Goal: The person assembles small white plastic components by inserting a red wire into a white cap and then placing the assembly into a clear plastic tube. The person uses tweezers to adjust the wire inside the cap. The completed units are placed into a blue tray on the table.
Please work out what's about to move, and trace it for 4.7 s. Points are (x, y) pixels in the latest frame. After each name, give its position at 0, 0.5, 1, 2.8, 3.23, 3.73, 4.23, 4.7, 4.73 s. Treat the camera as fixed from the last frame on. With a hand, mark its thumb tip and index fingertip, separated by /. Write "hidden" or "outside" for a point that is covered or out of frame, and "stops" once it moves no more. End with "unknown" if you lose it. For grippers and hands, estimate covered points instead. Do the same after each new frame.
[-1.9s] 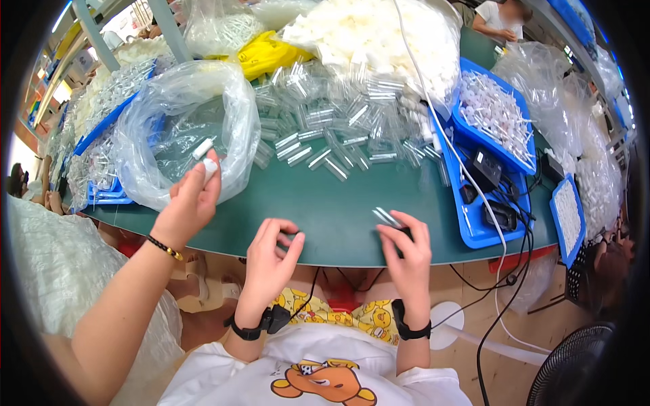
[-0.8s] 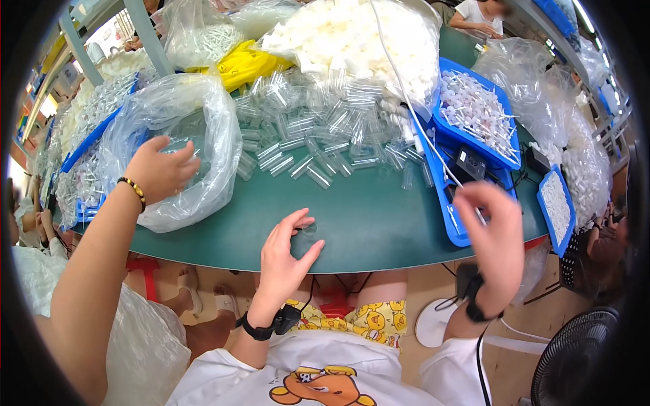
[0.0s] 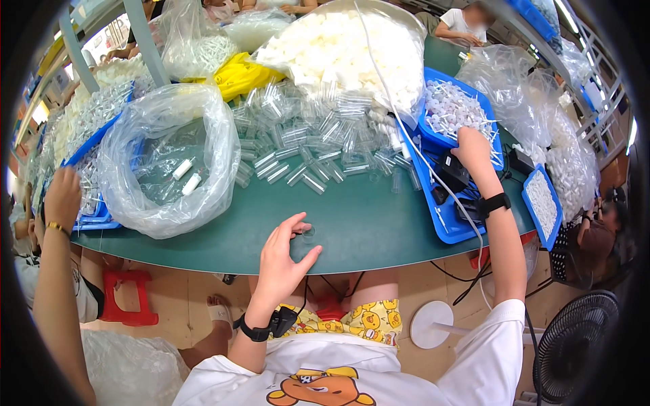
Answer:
white cap with stem and red wires: hidden hidden hidden (323, 283) (334, 293) (279, 229) (288, 223) (298, 226) (301, 228)
handful of white cotton cylinders: hidden hidden hidden hidden hidden hidden (331, 54) (311, 71) (313, 72)
left hand: (316, 248)/(303, 216) (316, 246)/(303, 216) (314, 247)/(302, 216) (324, 294)/(332, 292) (331, 303)/(338, 305) (282, 238)/(285, 236) (289, 232)/(292, 232) (295, 236)/(299, 233) (298, 239)/(301, 234)
right hand: (455, 153)/(461, 141) (455, 165)/(461, 159) (452, 156)/(459, 153) (350, 302)/(351, 289) (338, 301)/(332, 283) (353, 133)/(354, 123) (314, 67)/(322, 46) (296, 82)/(310, 66) (296, 83)/(310, 67)

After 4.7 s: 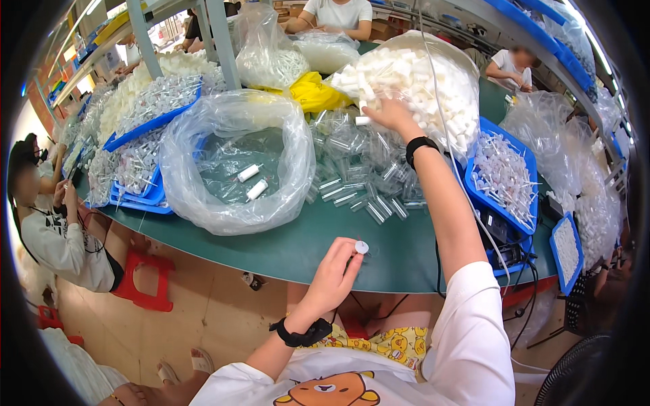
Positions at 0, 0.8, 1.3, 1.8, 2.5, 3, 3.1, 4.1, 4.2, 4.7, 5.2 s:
white cap with stem and red wires: (362, 247) (383, 261) (382, 259) (380, 257) (343, 258) (351, 287) (352, 289) (415, 296) (437, 285) (442, 305) (407, 308)
white cotton cylinder: hidden hidden hidden (345, 115) (369, 270) (368, 284) (368, 285) (379, 312) (370, 310) (362, 303) (345, 320)
handful of white cotton cylinders: (378, 104) (373, 110) (353, 129) (364, 131) (369, 139) stops
left hand: (357, 256)/(360, 252) (375, 268)/(374, 262) (375, 266)/(372, 261) (373, 265)/(373, 261) (341, 267)/(358, 256) (352, 298)/(367, 285) (352, 302)/(367, 289) (371, 323)/(376, 317) (373, 325)/(369, 318) (372, 320)/(372, 301) (382, 317)/(363, 312)
right hand: (363, 112)/(375, 98) (365, 123)/(374, 103) (352, 141)/(359, 119) (338, 126)/(341, 118) (369, 284)/(378, 263) (365, 294)/(374, 277) (365, 298)/(373, 278) (412, 314)/(415, 253) (434, 310)/(443, 234) (446, 319)/(449, 247) (400, 325)/(414, 276)

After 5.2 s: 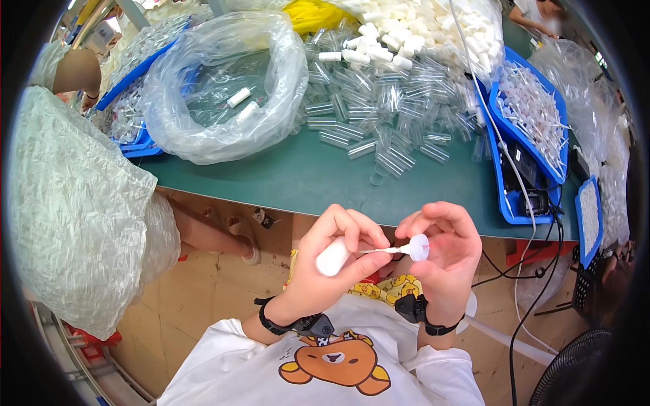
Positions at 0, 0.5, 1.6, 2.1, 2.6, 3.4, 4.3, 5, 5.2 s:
white cap with stem and red wires: (414, 248) (405, 230) (454, 257) (436, 279) (447, 274) (436, 283) (447, 277) (415, 270) (408, 263)
white cotton cylinder: (333, 257) (337, 266) (342, 249) (376, 251) (385, 253) (388, 247) (374, 239) (380, 231) (387, 237)
left hand: (382, 257)/(357, 248) (376, 244)/(348, 250) (381, 256)/(353, 235) (378, 269)/(377, 238) (380, 270)/(384, 228) (380, 259)/(370, 231) (361, 245)/(364, 225) (367, 241)/(369, 222) (373, 246)/(375, 223)
right hand: (403, 270)/(426, 203) (409, 238)/(414, 195) (431, 268)/(449, 245) (418, 296)/(430, 264) (425, 291)/(442, 260) (407, 295)/(432, 267) (426, 273)/(442, 267) (391, 274)/(410, 261) (382, 267)/(403, 251)

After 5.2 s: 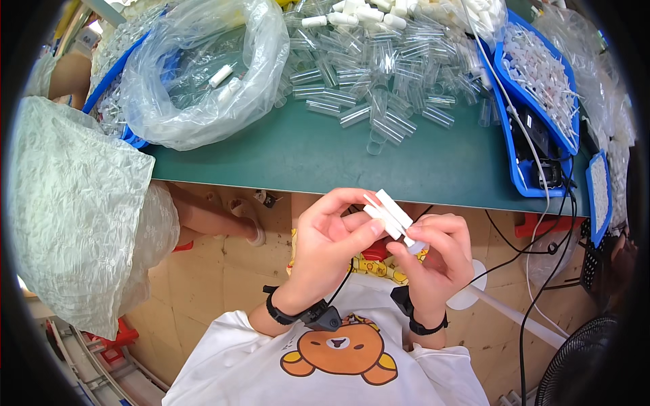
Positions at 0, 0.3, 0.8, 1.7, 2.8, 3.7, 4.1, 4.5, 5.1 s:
clear plastic tube: (375, 144) (375, 144) (375, 144) (375, 144) (375, 144) (375, 144) (374, 143) (408, 214) (397, 223)
white cap with stem and red wires: (413, 244) (399, 237) (402, 232) (402, 241) (434, 261) (456, 246) (477, 233) (491, 240) (459, 254)
white cotton cylinder: (388, 214) (387, 212) (385, 213) (375, 233) (407, 258) (430, 242) (454, 226) (462, 230) (435, 238)
left hand: (373, 226)/(374, 199) (374, 221)/(373, 197) (374, 222)/(372, 194) (384, 240)/(369, 214) (397, 271)/(399, 251) (386, 224)/(381, 183) (378, 153)/(370, 131) (406, 230)/(419, 200) (393, 235)/(423, 217)
right hand: (384, 248)/(407, 231) (380, 243)/(405, 217) (395, 239)/(410, 215) (380, 257)/(400, 216) (401, 265)/(421, 243) (428, 247)/(442, 229) (455, 228)/(464, 219) (457, 239)/(473, 221) (427, 246)/(452, 233)

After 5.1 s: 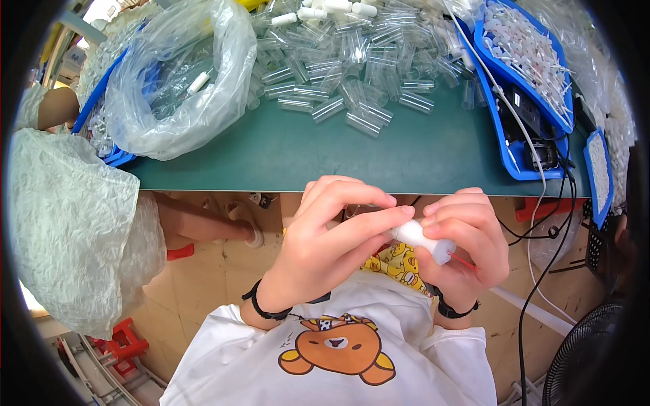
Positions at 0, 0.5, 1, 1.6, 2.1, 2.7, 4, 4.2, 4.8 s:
clear plastic tube: (374, 220) (375, 234) (371, 227) (380, 252) (391, 265) (393, 268) (373, 245) (364, 246) (350, 251)
white cap with stem and red wires: (443, 251) (447, 225) (440, 218) (431, 248) (437, 267) (426, 265) (386, 236) (369, 238) (354, 244)
white cotton cylinder: (414, 234) (418, 228) (410, 221) (400, 250) (408, 266) (401, 268) (372, 246) hidden hidden
left hand: (374, 233)/(401, 212) (392, 255)/(399, 215) (394, 238)/(389, 208) (389, 264)/(394, 235) (393, 277)/(401, 252) (383, 275)/(396, 248) (392, 261)/(399, 233) (360, 233)/(375, 244) (354, 245)/(371, 253)
right hand: (409, 243)/(431, 229) (416, 230)/(432, 206) (413, 223)/(423, 202) (397, 263)/(407, 235) (413, 269)/(429, 248) (395, 282)/(408, 246) (453, 252)/(376, 190) (396, 238)/(336, 195) (378, 255)/(329, 214)

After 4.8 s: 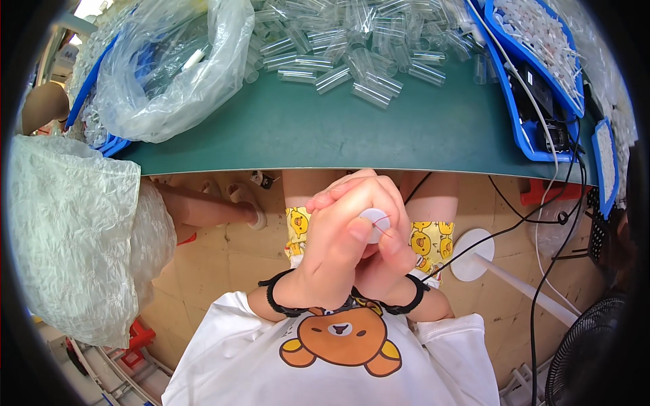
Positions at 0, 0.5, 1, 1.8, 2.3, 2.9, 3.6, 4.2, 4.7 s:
clear plastic tube: (370, 232) hidden hidden (374, 254) (374, 245) (362, 242) (359, 249) (354, 243) (369, 262)
white cap with stem and red wires: (374, 224) (369, 245) (364, 220) (381, 226) (377, 220) (368, 213) (367, 228) (356, 209) (381, 234)
white cotton cylinder: hidden hidden hidden (374, 255) (374, 246) (362, 244) (359, 250) (354, 244) (369, 263)
left hand: (377, 227)/(391, 234) (353, 219)/(371, 213) (345, 199)/(369, 201) (350, 248)/(402, 272) (356, 234)/(399, 251) (343, 240)/(403, 233) (384, 251)/(412, 248) (329, 248)/(389, 252) (341, 265)/(403, 274)
right hand: (400, 237)/(344, 191) (379, 229)/(328, 198) (384, 207)/(334, 181) (338, 306)/(387, 215) (339, 272)/(391, 225) (333, 271)/(385, 212) (332, 289)/(384, 235) (363, 308)/(391, 192) (402, 268)/(403, 229)

